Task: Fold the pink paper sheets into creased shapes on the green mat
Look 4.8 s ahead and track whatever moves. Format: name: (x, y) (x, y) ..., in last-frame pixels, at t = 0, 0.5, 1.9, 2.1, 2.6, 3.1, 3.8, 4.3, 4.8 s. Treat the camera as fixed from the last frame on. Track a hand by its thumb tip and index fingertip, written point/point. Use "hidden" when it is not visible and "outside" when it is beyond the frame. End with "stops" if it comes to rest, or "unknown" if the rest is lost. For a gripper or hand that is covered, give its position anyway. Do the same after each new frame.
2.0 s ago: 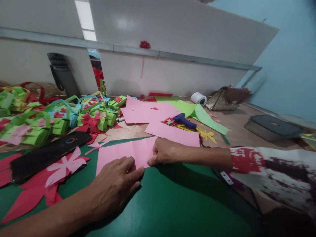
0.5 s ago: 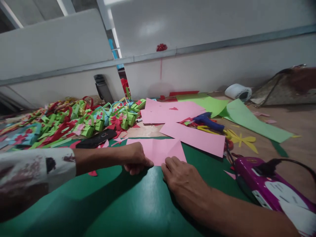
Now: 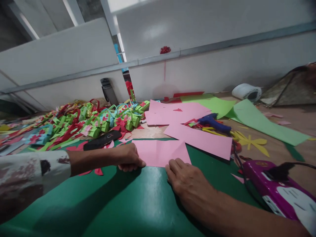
folded pink paper sheet: (160, 153) (158, 153) (157, 155) (152, 152) (148, 149) (152, 154) (151, 152) stops
left hand: (142, 166)/(139, 167) (127, 165)/(122, 169) unknown
right hand: (176, 178)/(170, 177) (172, 176)/(169, 175) (192, 176)/(188, 176) (185, 170)/(182, 173) (170, 177)/(164, 168) (172, 176)/(169, 185) (166, 167)/(169, 177) (166, 165)/(172, 174) (165, 164)/(170, 173)

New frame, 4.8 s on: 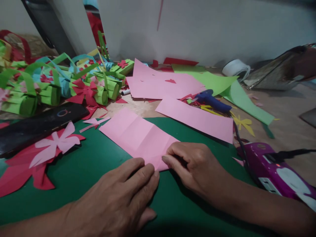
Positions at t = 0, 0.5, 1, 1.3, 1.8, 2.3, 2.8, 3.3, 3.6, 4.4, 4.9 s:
left hand: (158, 205)/(160, 178) (162, 214)/(158, 176) (160, 220)/(158, 175) (162, 220)/(158, 175) (160, 222)/(161, 181) (164, 230)/(163, 180) outside/(170, 183) (172, 232)/(169, 187) (167, 224)/(165, 189) (165, 221)/(163, 192) (169, 221)/(168, 181)
right hand: (165, 155)/(172, 166) (166, 154)/(170, 164) (165, 154)/(169, 162) (166, 153)/(170, 162) (168, 152)/(170, 157) (174, 174)/(164, 169) (190, 181)/(180, 178) (167, 168)/(182, 173) (164, 173)/(183, 174) (191, 167)/(208, 176) (171, 164)/(177, 168)

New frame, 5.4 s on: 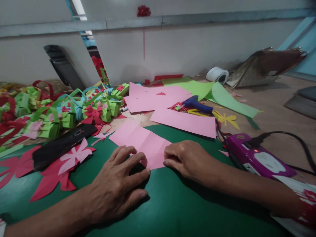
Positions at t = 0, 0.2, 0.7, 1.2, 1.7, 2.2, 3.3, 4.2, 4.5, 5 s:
folded pink paper sheet: (141, 144) (141, 144) (141, 144) (140, 145) (141, 144) (141, 145) (142, 145) (138, 149) (137, 151) (143, 161)
left hand: (147, 188)/(151, 177) (147, 188)/(151, 176) (149, 199)/(154, 172) (150, 199)/(156, 177) (150, 196)/(155, 177) (149, 195)/(153, 179) (147, 193)/(154, 178) (137, 174)/(143, 165) (147, 178)/(157, 166) (144, 156)/(148, 149)
right hand: (165, 161)/(173, 165) (165, 162)/(173, 165) (165, 162)/(172, 165) (156, 165)/(167, 163) (159, 153)/(167, 151) (158, 158)/(169, 161) (181, 160)/(196, 164) (165, 161)/(161, 158) (165, 161)/(160, 158) (160, 165)/(160, 165)

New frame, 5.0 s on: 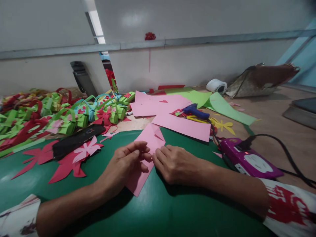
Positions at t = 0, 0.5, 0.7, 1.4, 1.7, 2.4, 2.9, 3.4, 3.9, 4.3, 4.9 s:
folded pink paper sheet: (144, 155) (141, 154) (139, 154) (139, 150) (139, 149) (142, 145) stops
right hand: (158, 160)/(159, 162) (158, 159)/(159, 160) (160, 158)/(158, 158) (147, 173)/(153, 183) (149, 176)/(152, 184) (156, 165)/(152, 173) (158, 166)/(151, 171) (157, 170)/(149, 171) (156, 171)/(149, 172) (150, 178)/(149, 172) (149, 183)/(149, 174)

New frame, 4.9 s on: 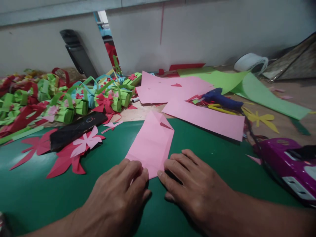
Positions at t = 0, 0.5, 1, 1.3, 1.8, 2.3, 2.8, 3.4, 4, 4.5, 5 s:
folded pink paper sheet: (151, 143) (150, 148) (149, 146) (148, 146) (147, 150) (147, 148) (146, 151) (148, 148) stops
left hand: (146, 185)/(151, 177) (169, 236)/(158, 191) (165, 232)/(152, 195) (165, 234)/(148, 197) (159, 227)/(146, 195) (156, 230)/(150, 194) (124, 227)/(132, 201) (142, 222)/(150, 187) (133, 212)/(149, 196) (132, 214)/(149, 194) (132, 212)/(142, 196)
right hand: (160, 190)/(160, 179) (163, 190)/(161, 178) (164, 192)/(166, 183) (164, 172)/(169, 177) (168, 186)/(173, 188) (167, 182)/(162, 178) (170, 183)/(160, 176) (167, 173)/(169, 178) (159, 187)/(162, 186) (158, 189)/(160, 188) (161, 176)/(163, 183)

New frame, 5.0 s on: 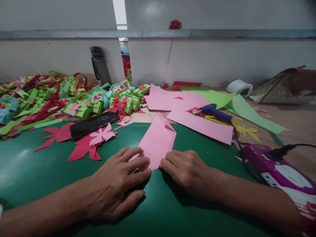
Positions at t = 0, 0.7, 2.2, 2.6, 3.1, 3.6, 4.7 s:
folded pink paper sheet: (157, 142) (157, 143) (158, 144) (164, 161) (167, 157) (163, 143) (167, 145)
left hand: (144, 190)/(151, 180) (156, 191)/(162, 178) (154, 175)/(166, 170) (144, 169)/(146, 177) (153, 168)/(148, 174) (148, 156)/(144, 166) (141, 162)/(151, 157)
right hand: (167, 165)/(167, 173) (172, 176)/(167, 175) (173, 152)/(168, 155) (179, 151)/(180, 154) (190, 166)/(197, 174) (194, 150)/(196, 160) (195, 156)/(188, 155)

